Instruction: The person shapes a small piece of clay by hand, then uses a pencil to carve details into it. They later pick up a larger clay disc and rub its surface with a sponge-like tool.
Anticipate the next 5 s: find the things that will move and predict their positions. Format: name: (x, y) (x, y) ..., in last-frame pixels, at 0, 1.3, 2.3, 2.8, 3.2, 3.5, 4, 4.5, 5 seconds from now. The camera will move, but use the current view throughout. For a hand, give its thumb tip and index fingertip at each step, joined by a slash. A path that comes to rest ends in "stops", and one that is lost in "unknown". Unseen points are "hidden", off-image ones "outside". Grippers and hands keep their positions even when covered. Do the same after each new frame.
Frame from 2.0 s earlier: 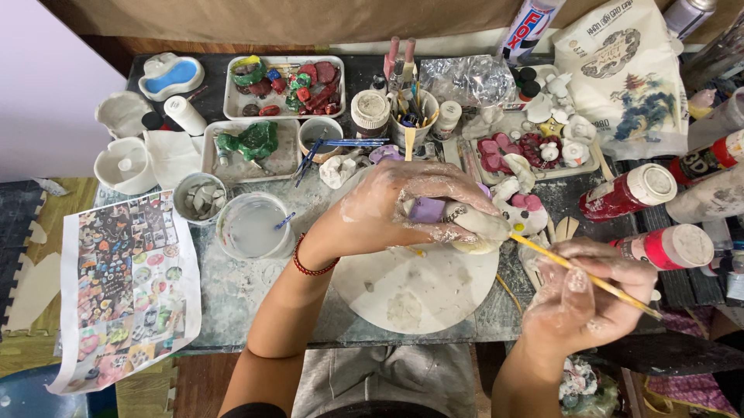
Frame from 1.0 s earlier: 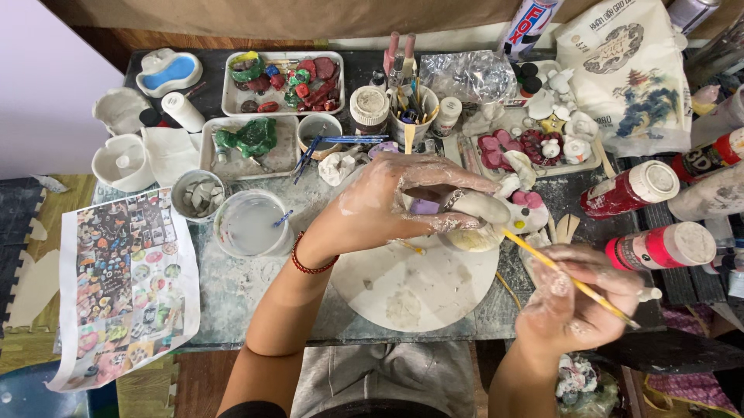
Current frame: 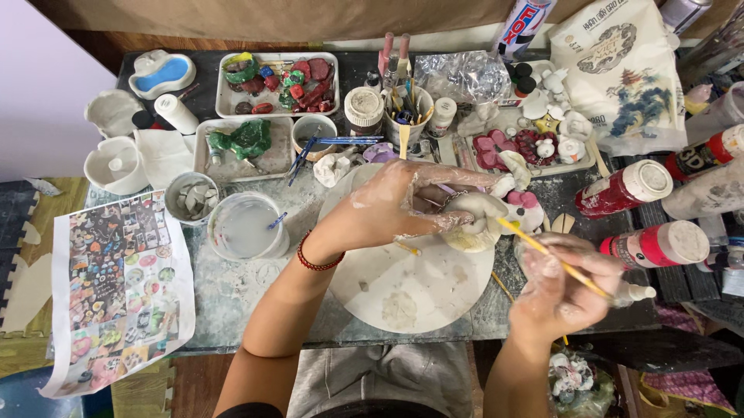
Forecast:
small grey clay figure with key ring: (478, 209) (476, 212) (476, 211) (481, 201) (495, 196) (496, 198) (495, 194) (491, 190) (490, 188)
yellow pencil-like sculpting tool: (556, 259) (534, 270) (531, 270) (520, 281) (504, 269) (501, 260) (499, 262) (503, 259) (508, 260)
left hand: (450, 227)/(483, 180) (456, 221)/(486, 181) (450, 227)/(480, 171) (450, 216)/(479, 158) (474, 207)/(492, 153) (479, 205)/(495, 157) (478, 202)/(490, 152) (479, 204)/(489, 146) (478, 202)/(491, 145)
right hand: (549, 257)/(566, 255) (530, 269)/(547, 266) (527, 265)/(544, 269) (515, 282)/(538, 285) (499, 269)/(525, 281) (499, 262)/(520, 273) (495, 262)/(515, 271) (499, 258)/(520, 270) (504, 258)/(527, 270)

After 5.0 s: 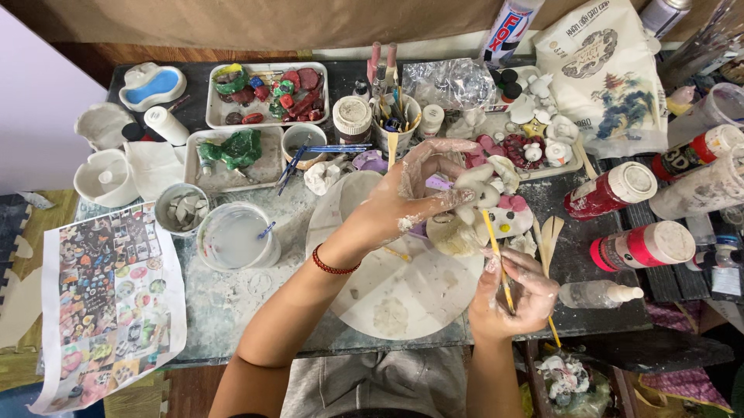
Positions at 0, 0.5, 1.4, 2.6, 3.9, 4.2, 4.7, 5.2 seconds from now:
small grey clay figure with key ring: (475, 189) (477, 186) (478, 186) (476, 213) (472, 229) (471, 229) (471, 225) (470, 222)
yellow pencil-like sculpting tool: (498, 260) (492, 261) (485, 261) (516, 272) (537, 259) (538, 258) (534, 285) (507, 278)
left hand: (465, 203)/(475, 147) (465, 203)/(474, 146) (468, 208)/(478, 149) (467, 211)/(488, 170) (451, 246)/(487, 193) (446, 245)/(487, 194) (455, 251)/(488, 188) (455, 247)/(490, 184)
right hand: (493, 258)/(516, 269) (485, 260)/(506, 265) (477, 258)/(494, 266) (515, 274)/(530, 278) (549, 259)/(546, 254) (547, 257)/(546, 253) (534, 282)/(547, 278) (497, 266)/(511, 267)

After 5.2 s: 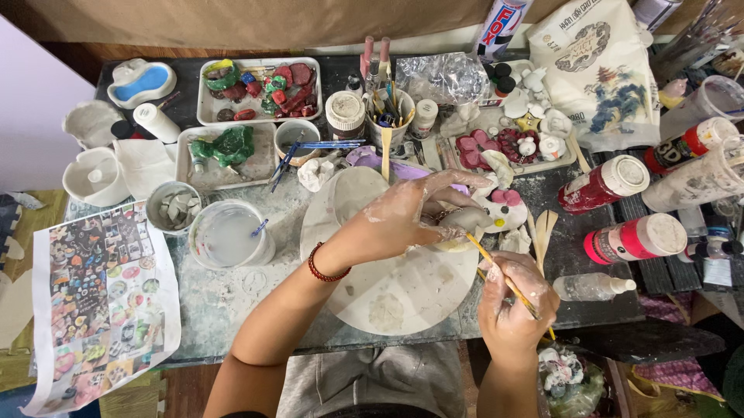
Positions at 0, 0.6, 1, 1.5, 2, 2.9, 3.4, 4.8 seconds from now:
small grey clay figure with key ring: (466, 219) (464, 218) (464, 218) (462, 215) (467, 217) (466, 218) (468, 213) (494, 222)
yellow pencil-like sculpting tool: (503, 275) (491, 269) (498, 267) (513, 279) (519, 292) (496, 275) (441, 283) (419, 287)
left hand: (452, 244)/(486, 181) (443, 237)/(478, 178) (455, 239)/(479, 177) (445, 235)/(472, 172) (461, 244)/(478, 176) (461, 244)/(479, 179) (441, 223)/(472, 166) (465, 251)/(522, 204)
right hand: (494, 263)/(508, 264) (476, 257)/(494, 258) (487, 257)/(503, 257) (511, 277)/(526, 273) (509, 292)/(529, 282) (496, 267)/(503, 264) (434, 270)/(445, 279) (489, 239)/(496, 220)

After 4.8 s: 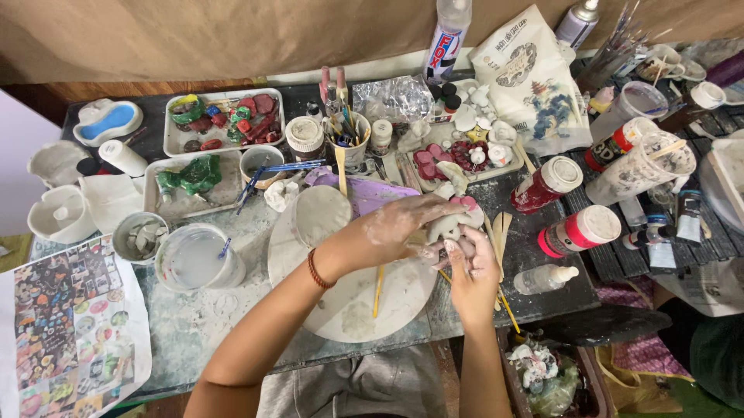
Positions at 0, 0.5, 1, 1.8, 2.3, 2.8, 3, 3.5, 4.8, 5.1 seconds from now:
small grey clay figure with key ring: (451, 228) (472, 184) (476, 175) (462, 191) (463, 218) (433, 257) (405, 279) (320, 305) (301, 292) (301, 292)
left hand: (425, 257)/(468, 208) (459, 177)/(473, 163) (470, 165)/(476, 156) (444, 164)/(435, 147) (428, 223)/(468, 196) (415, 269)/(429, 237) (385, 304)/(394, 260) (308, 311)/(312, 285) (304, 321)/(280, 293) (297, 320)/(277, 291)
right hand: (451, 244)/(457, 226) (479, 199)/(477, 186) (488, 190)/(479, 180) (473, 204)/(470, 191) (473, 229)/(467, 213) (448, 267)/(455, 250) (428, 287)/(440, 260) (398, 300)/(399, 287) (362, 312)/(360, 301) (355, 323)/(355, 310)

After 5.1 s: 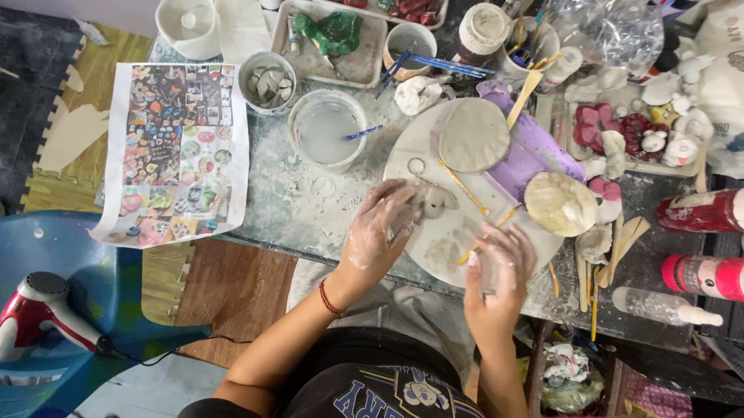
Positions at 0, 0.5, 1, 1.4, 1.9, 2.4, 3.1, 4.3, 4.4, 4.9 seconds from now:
small grey clay figure with key ring: (434, 201) (434, 201) (463, 247) (457, 260) (392, 217) (411, 234) (437, 243) (450, 255) (447, 252) (455, 255)
left hand: (413, 224)/(414, 188) (436, 222)/(433, 174) (465, 273)/(452, 223) (465, 287)/(452, 243) (404, 233)/(367, 202) (425, 250)/(388, 217) (442, 268)/(417, 204) (436, 254)/(433, 206) (437, 260)/(433, 207) (426, 244)/(436, 215)
right hand: (473, 255)/(480, 243) (462, 255)/(468, 241) (489, 266)/(503, 241) (482, 266)/(487, 246) (414, 226)/(421, 202) (468, 240)/(478, 230) (503, 243)/(512, 238) (504, 265)/(510, 258) (501, 266)/(508, 261) (485, 253)/(487, 240)

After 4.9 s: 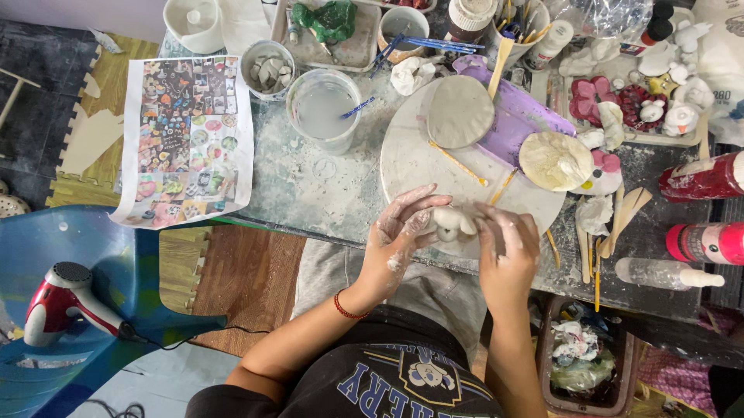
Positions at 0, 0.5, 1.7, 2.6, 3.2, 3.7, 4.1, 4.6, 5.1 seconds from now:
small grey clay figure with key ring: (451, 223) (468, 227) (635, 128) outside outside outside outside hidden hidden
left hand: (423, 216)/(432, 188) (449, 231)/(446, 188) (667, 103)/(666, 97) (730, 150)/(716, 153) outside (626, 161)/(616, 145) (390, 165)/(400, 136) (380, 188)/(369, 178) (321, 182)/(325, 175)
right hand: (483, 224)/(484, 210) (490, 242)/(501, 214) (624, 148)/(643, 147) outside outside (643, 200)/(659, 207) (468, 200)/(485, 187) (420, 206)/(425, 183) (443, 212)/(451, 185)

